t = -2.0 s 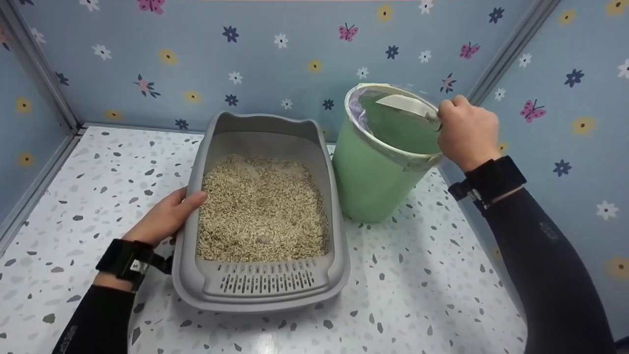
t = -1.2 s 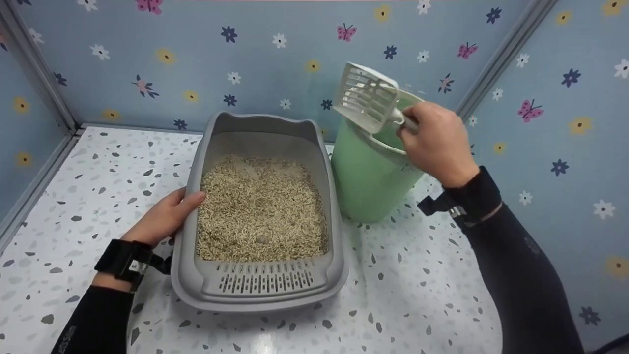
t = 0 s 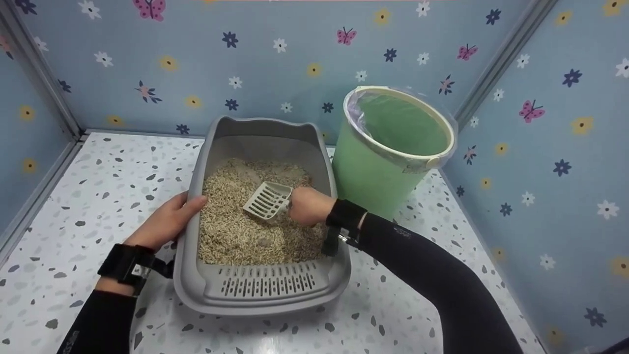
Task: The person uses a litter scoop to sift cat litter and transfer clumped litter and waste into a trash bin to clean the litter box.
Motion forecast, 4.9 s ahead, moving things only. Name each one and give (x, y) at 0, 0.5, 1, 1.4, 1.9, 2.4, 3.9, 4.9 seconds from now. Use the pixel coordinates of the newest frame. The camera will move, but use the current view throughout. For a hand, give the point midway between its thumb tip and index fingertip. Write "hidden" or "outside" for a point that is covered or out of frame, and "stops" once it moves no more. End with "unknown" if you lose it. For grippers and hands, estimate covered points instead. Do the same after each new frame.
gray litter box: (262, 218) (262, 218) (262, 218) (262, 218) (262, 218) (260, 218) (238, 212) (232, 214)
left hand: (199, 190) (197, 188) (197, 188) (198, 189) (187, 210) (189, 213) (143, 200) (130, 206)
right hand: (289, 207) (285, 219) (288, 195) (336, 191) (332, 207) (328, 209) (311, 211) (316, 209)

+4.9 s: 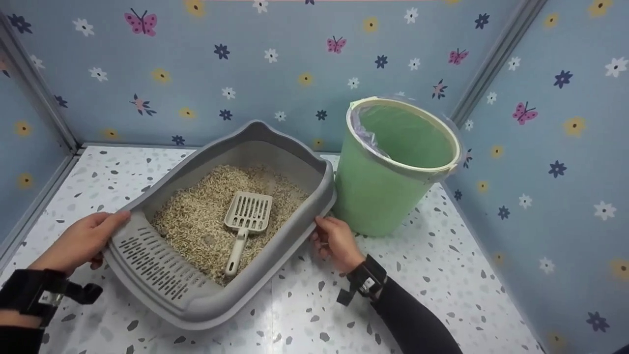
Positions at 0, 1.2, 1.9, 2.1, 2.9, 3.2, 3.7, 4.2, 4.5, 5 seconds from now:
gray litter box: (224, 224) (227, 223) (230, 217) (231, 216) (234, 212) (233, 213) (237, 215) (242, 216) stops
left hand: (123, 218) (123, 221) (128, 200) (129, 215) (123, 215) (120, 215) (125, 224) (117, 207) (134, 227) (138, 213)
right hand: (310, 217) (333, 212) (335, 227) (335, 217) (333, 219) (332, 220) (333, 213) (333, 225) (334, 208) (333, 218)

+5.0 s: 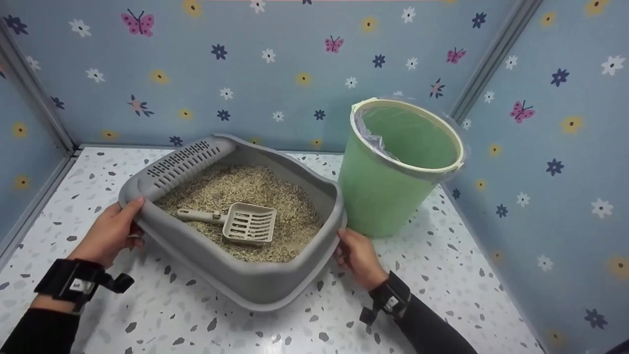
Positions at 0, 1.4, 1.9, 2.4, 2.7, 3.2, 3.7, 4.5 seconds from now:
gray litter box: (239, 219) (241, 220) (249, 221) (250, 221) (257, 223) stops
left hand: (140, 200) (166, 201) (164, 188) (171, 202) (176, 199) stops
right hand: (331, 230) (333, 221) (331, 233) (322, 219) (327, 233) (330, 237) (330, 237) (265, 191)

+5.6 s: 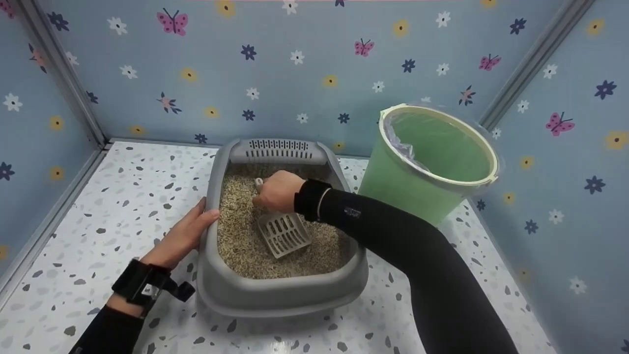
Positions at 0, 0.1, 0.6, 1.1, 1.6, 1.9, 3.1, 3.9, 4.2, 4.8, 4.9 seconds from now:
beige slotted litter scoop: (280, 228) (280, 228) (285, 223) (277, 177) (263, 171) (260, 173) (271, 176) (291, 191) (288, 170) (301, 178) (301, 179)
right hand: (265, 199) (265, 199) (279, 188) (291, 156) (281, 171) (276, 173) (287, 183) (313, 194) (309, 185) (315, 180) unknown

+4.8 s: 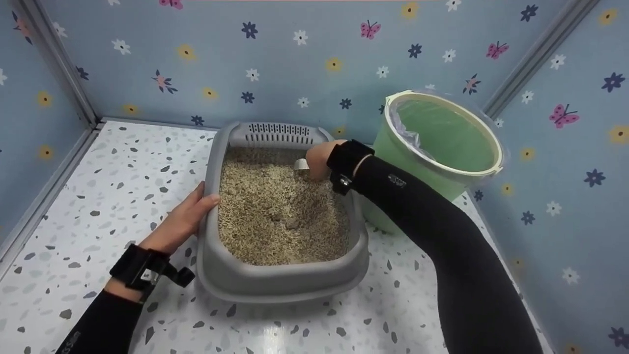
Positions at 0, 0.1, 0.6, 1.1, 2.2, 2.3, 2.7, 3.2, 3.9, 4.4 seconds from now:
beige slotted litter scoop: (303, 164) (303, 165) (301, 170) (292, 155) (259, 177) (265, 181) (251, 171) (273, 189) (282, 177) (302, 157)

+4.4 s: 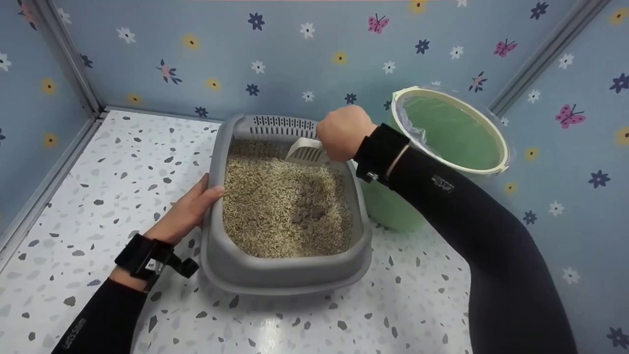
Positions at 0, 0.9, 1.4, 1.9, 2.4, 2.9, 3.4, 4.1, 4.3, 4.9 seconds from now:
beige slotted litter scoop: (308, 150) (322, 180) (331, 196) (327, 202) (320, 208) (317, 211) (306, 215) (275, 217) (263, 216) (256, 213)
right hand: (330, 138) (315, 162) (333, 162) (339, 178) (336, 184) (332, 192) (322, 198) (299, 211) (287, 211) (273, 209)

